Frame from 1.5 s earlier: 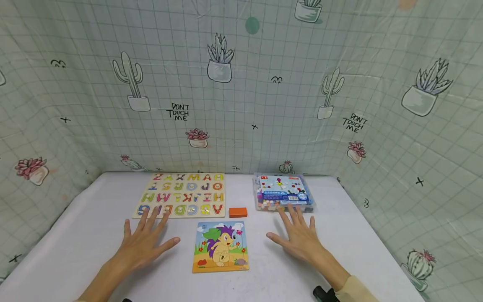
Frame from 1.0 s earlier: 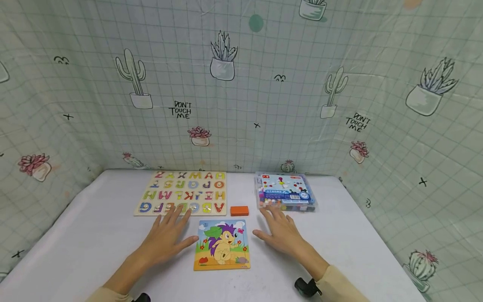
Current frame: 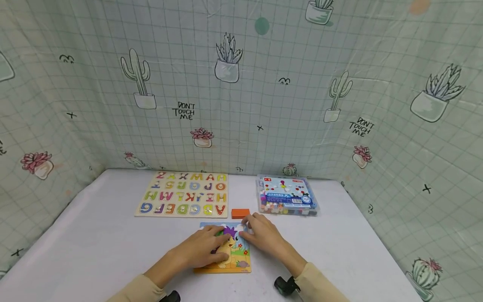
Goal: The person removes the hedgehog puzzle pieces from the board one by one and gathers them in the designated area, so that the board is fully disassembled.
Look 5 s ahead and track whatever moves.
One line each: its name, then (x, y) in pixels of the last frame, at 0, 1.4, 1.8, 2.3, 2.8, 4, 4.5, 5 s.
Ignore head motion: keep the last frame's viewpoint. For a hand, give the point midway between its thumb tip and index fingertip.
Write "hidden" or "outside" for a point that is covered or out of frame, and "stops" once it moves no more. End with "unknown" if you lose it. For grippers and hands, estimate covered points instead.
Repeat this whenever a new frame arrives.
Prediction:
left hand: (233, 244) (240, 253) stops

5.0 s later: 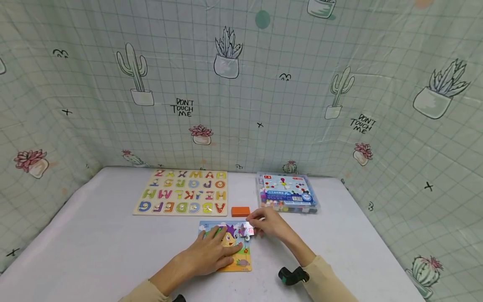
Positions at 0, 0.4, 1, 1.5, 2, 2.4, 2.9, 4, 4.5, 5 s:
jigsaw piece with pink butterfly: (247, 230) (260, 233) (287, 238) (303, 238) (312, 235) (311, 234) (312, 233) hidden (311, 234) (311, 234)
right hand: (250, 220) (263, 222) (288, 226) (304, 227) (313, 226) (312, 224) (314, 222) (274, 221) (257, 223) (244, 226)

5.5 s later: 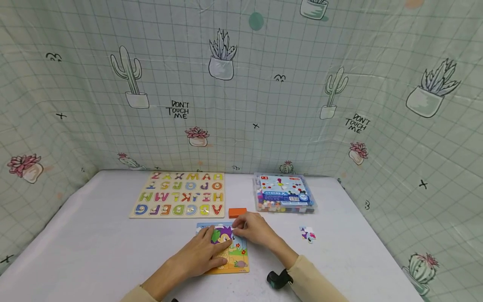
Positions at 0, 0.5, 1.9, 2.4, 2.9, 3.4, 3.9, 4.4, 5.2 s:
jigsaw piece with purple spikes: (221, 231) (221, 231) (220, 231) (221, 231) (221, 230) (232, 229) (251, 227) (273, 230) (290, 233)
right hand: (235, 228) (231, 230) (229, 225) (226, 223) (227, 222) (237, 220) (257, 220) (278, 222) (294, 226)

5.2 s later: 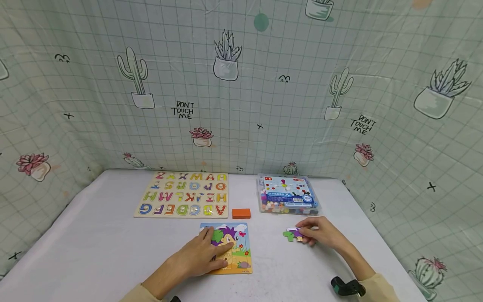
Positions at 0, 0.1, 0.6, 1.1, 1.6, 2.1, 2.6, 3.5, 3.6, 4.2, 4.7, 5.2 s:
right hand: (298, 227) (299, 227) (299, 227) (294, 223) (268, 223) (247, 226) (228, 223) (218, 226) (218, 226) (218, 229) (217, 228) (215, 225)

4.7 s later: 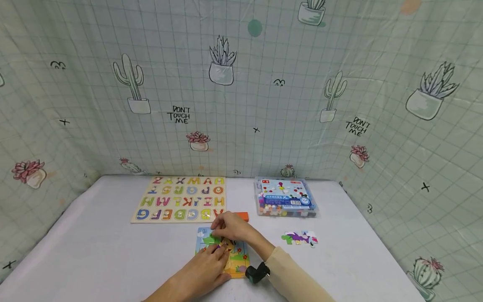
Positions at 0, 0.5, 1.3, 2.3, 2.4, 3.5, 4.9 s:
jigsaw piece with sky and green leaf: (207, 236) (206, 236) (206, 237) (252, 233) (257, 236) (276, 238) hidden
right hand: (215, 232) (213, 229) (213, 227) (255, 223) (260, 225) (278, 229) (246, 237)

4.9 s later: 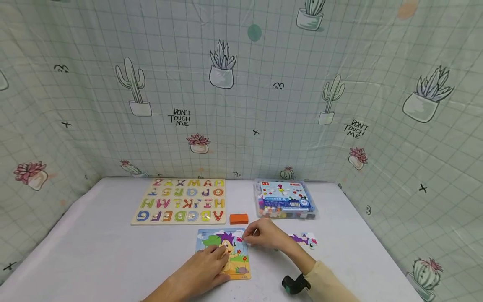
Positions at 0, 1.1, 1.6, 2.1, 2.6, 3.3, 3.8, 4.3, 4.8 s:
jigsaw piece with red flowers: (238, 253) (238, 253) (237, 254) (237, 253) (237, 253) (240, 249) (284, 248) (312, 256) (315, 253)
right hand: (246, 238) (233, 245) (233, 245) (233, 243) (233, 243) (240, 237) (282, 239) (308, 245) (311, 245)

